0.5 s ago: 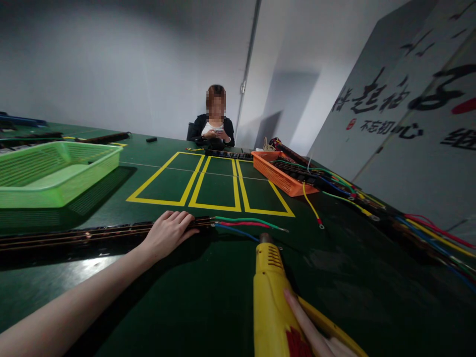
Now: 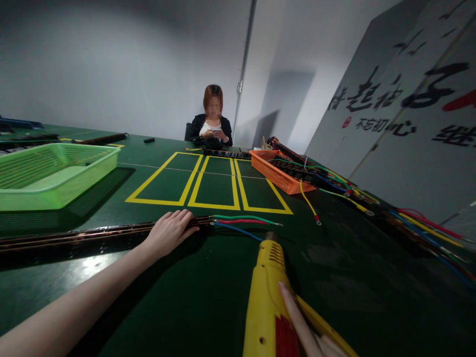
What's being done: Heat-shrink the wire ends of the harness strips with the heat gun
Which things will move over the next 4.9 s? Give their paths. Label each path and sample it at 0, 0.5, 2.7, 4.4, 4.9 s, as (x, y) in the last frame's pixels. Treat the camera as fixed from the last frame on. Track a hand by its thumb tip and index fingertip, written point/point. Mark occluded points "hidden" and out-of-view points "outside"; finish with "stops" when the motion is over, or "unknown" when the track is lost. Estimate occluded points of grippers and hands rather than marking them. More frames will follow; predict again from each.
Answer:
yellow heat gun: hidden (221, 304) (220, 301) hidden (245, 302)

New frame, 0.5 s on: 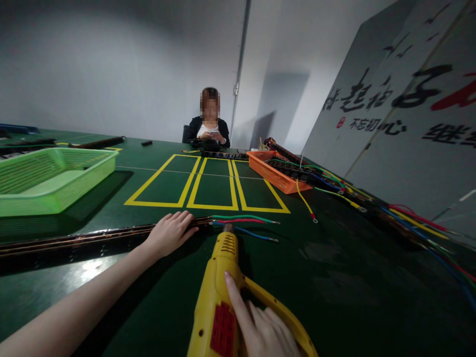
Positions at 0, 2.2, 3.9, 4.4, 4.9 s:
yellow heat gun: (221, 301) (220, 299) hidden (244, 299) (213, 298)

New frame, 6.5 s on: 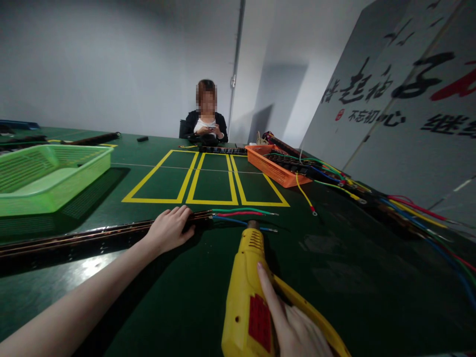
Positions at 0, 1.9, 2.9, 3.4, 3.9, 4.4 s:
yellow heat gun: (250, 295) (276, 301) (220, 294) (272, 302) (271, 299) (240, 299)
right hand: (262, 334)/(265, 265) outside/(292, 277) (246, 337)/(225, 263) outside/(283, 274) outside/(285, 274) (259, 339)/(251, 274)

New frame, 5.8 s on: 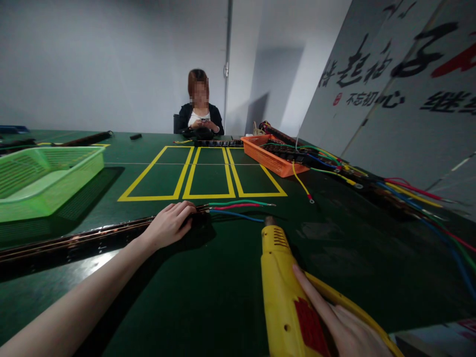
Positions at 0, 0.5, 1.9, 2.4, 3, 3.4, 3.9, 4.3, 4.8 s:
yellow heat gun: (286, 292) (299, 292) (249, 290) (290, 290) (237, 278) (216, 281) (261, 272) (265, 271) (221, 281)
left hand: (192, 220)/(197, 213) (192, 221)/(202, 213) (195, 223)/(204, 215) (197, 222)/(207, 208) (211, 219)/(217, 209) (207, 221)/(216, 210) stops
right hand: (299, 349)/(302, 269) (295, 349)/(313, 267) (265, 341)/(259, 262) (290, 351)/(303, 262) (227, 355)/(246, 252) outside/(224, 255) (257, 339)/(272, 248) (257, 324)/(277, 248) outside/(230, 253)

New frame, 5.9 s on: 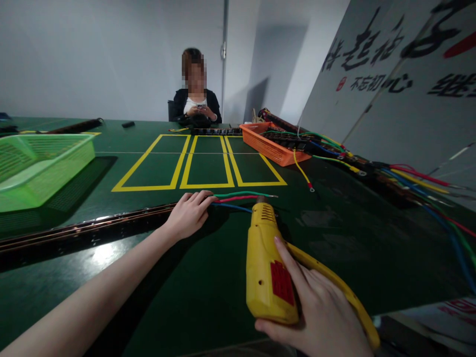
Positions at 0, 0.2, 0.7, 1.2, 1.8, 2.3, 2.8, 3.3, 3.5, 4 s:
yellow heat gun: (269, 260) (263, 261) (219, 272) (241, 270) (267, 259) (219, 275) (238, 269) (268, 259) (259, 261) (218, 275)
right hand: (261, 316)/(281, 238) (251, 316)/(276, 240) outside/(227, 248) (232, 356)/(250, 244) (257, 314)/(281, 238) (209, 331)/(235, 249) (229, 347)/(247, 244) (260, 311)/(281, 239) (247, 316)/(274, 242) (217, 322)/(224, 250)

